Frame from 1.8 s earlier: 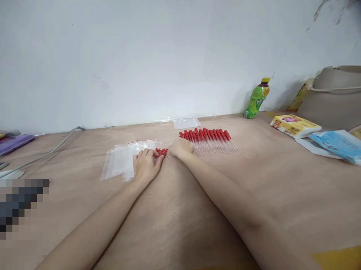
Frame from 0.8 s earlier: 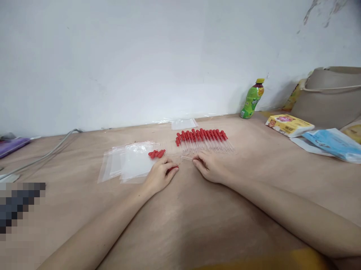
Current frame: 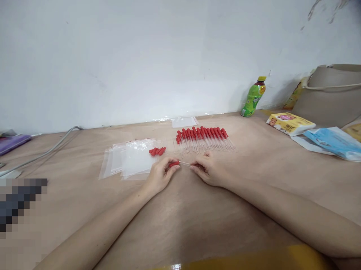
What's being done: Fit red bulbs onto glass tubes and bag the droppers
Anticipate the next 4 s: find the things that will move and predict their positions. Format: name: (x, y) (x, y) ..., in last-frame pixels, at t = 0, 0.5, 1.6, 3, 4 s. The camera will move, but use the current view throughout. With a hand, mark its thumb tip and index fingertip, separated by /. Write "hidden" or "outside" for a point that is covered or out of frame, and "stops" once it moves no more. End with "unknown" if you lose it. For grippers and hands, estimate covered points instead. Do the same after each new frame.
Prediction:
red rubber bulb: (174, 164) (177, 172) (175, 171) hidden hidden
left hand: (178, 166)/(179, 163) (180, 173)/(182, 174) (181, 173)/(182, 170) (178, 170)/(180, 170) (161, 153)/(160, 152)
right hand: (192, 167)/(192, 169) (194, 169)/(193, 171) (192, 169)/(190, 172) (182, 138)/(187, 142) (181, 160)/(183, 164)

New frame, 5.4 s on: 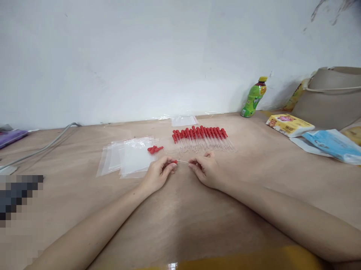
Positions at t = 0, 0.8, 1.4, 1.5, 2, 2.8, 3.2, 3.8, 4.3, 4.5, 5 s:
red rubber bulb: (173, 161) (174, 167) (176, 170) (176, 171) (175, 170) hidden hidden hidden hidden hidden hidden
clear glass tube: (184, 162) (185, 166) (186, 169) (186, 169) (185, 169) hidden hidden hidden hidden hidden hidden
red rubber bulb: hidden hidden hidden hidden hidden hidden (152, 149) (156, 151) (180, 169) (180, 170) (176, 162)
clear glass tube: hidden hidden hidden hidden hidden hidden hidden hidden (192, 147) (189, 155) (186, 162)
left hand: (175, 164)/(175, 165) (179, 170)/(179, 168) (179, 174)/(181, 170) (179, 174)/(181, 171) (179, 172)/(181, 170) (177, 169)/(178, 170) (156, 150)/(158, 148) (158, 152)/(160, 151) (177, 171)/(185, 166) (180, 171)/(184, 171) (176, 164)/(178, 165)
right hand: (191, 165)/(190, 165) (192, 166)/(190, 167) (191, 167)/(191, 172) (191, 168)/(191, 172) (189, 168)/(191, 175) (184, 136)/(188, 137) (169, 142)/(171, 144) (170, 148)/(173, 149) (199, 153)/(193, 147) (199, 158)/(194, 158) (194, 165)/(193, 167)

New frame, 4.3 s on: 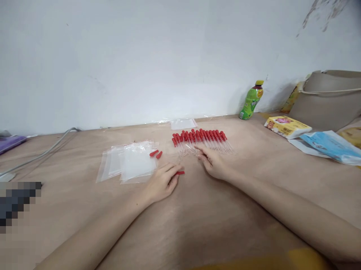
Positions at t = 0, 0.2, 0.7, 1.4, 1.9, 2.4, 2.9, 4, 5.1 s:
red rubber bulb: (180, 173) (181, 174) (177, 166) (177, 174) (178, 177) (189, 151) hidden hidden hidden
clear glass tube: (192, 150) (189, 159) (187, 166) (188, 171) (187, 175) (197, 157) hidden hidden hidden
red rubber bulb: (160, 154) (160, 154) (160, 154) (160, 154) (160, 154) (160, 154) (160, 154) (160, 154) (170, 159)
clear glass tube: hidden hidden hidden hidden hidden hidden hidden (173, 148) (183, 178)
left hand: (177, 175)/(185, 170) (180, 175)/(184, 174) (177, 168)/(178, 169) (181, 176)/(183, 174) (182, 178)/(183, 177) (177, 172)/(177, 170) (176, 172)/(176, 174) (167, 161)/(171, 153) (172, 161)/(171, 159)
right hand: (199, 156)/(193, 151) (199, 161)/(195, 161) (194, 169)/(193, 171) (195, 170)/(194, 172) (192, 173)/(197, 180) (199, 160)/(202, 167) (183, 141)/(185, 144) (175, 153)/(177, 156) (190, 177)/(192, 176)

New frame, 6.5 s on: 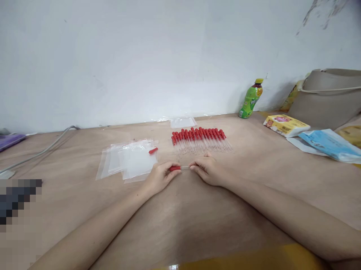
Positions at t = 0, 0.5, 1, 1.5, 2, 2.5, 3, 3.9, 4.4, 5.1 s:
red rubber bulb: (175, 168) (176, 170) (175, 164) (199, 136) hidden hidden hidden hidden hidden hidden
red rubber bulb: (153, 151) (153, 151) (153, 151) (153, 151) (153, 151) (156, 150) (166, 157) (179, 165) (176, 164) (177, 170)
clear glass tube: hidden hidden hidden hidden hidden (172, 149) (185, 165) (186, 164) (186, 165) (187, 169)
left hand: (180, 170)/(181, 166) (181, 173)/(183, 169) (177, 168)/(179, 160) (175, 168)/(178, 162) (172, 163)/(174, 161) (160, 155)/(161, 153) (165, 160)/(168, 154) (178, 167)/(181, 168) (177, 166)/(179, 168) (180, 171)/(182, 172)
right hand: (192, 167)/(190, 169) (190, 169)/(188, 173) (190, 166)/(188, 170) (196, 137)/(197, 141) (178, 142)/(180, 144) (172, 153)/(175, 154) (197, 165)/(194, 166) (195, 165)/(193, 166) (194, 167)/(192, 167) (194, 167)/(192, 169)

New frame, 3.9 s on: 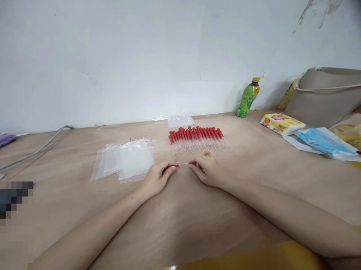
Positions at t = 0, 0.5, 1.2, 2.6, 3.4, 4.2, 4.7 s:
red rubber bulb: (175, 165) (173, 164) (173, 170) (190, 136) hidden hidden hidden
clear glass tube: (183, 164) (183, 165) (184, 169) (195, 144) hidden hidden hidden
clear zip bag: (135, 159) (135, 159) (135, 159) (135, 159) (135, 159) (150, 145) (188, 186)
left hand: (175, 167)/(178, 168) (174, 167)/(177, 168) (177, 171)/(179, 172) (173, 170)/(177, 166) (164, 163)/(165, 160) (148, 156)/(153, 149) (171, 171)/(175, 155)
right hand: (192, 165)/(191, 166) (191, 167)/(189, 167) (191, 167)/(189, 169) (192, 142)/(191, 140) (185, 143)/(187, 142) (196, 156)/(195, 156) (196, 170)/(195, 165)

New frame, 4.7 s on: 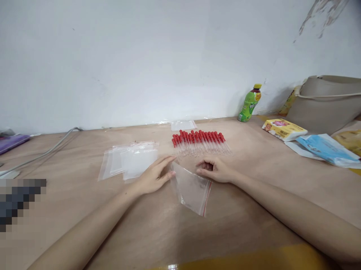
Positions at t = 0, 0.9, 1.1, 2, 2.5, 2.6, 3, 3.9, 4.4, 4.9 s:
clear zip bag: (191, 187) (182, 180) (182, 180) (185, 176) (186, 176) (186, 176) (192, 174) stops
glass dropper with red bulb: hidden hidden hidden (200, 133) (197, 132) (203, 134) (214, 157) (193, 178) (192, 183) (192, 183)
left hand: (174, 174)/(178, 158) (181, 194)/(191, 175) (181, 193)/(189, 171) (177, 184)/(183, 170) (178, 185)/(183, 172) (177, 184)/(182, 172) (183, 182)/(187, 169) (181, 182)/(183, 172) (176, 187)/(183, 178) (175, 187)/(183, 180)
right hand: (198, 173)/(197, 168) (203, 183)/(196, 181) (204, 200)/(190, 186) (195, 132)/(197, 132) (193, 124)/(194, 127) (205, 124)/(205, 125) (220, 146)/(222, 150) (202, 178)/(203, 178) (209, 177)/(207, 180) (199, 131)/(200, 131)

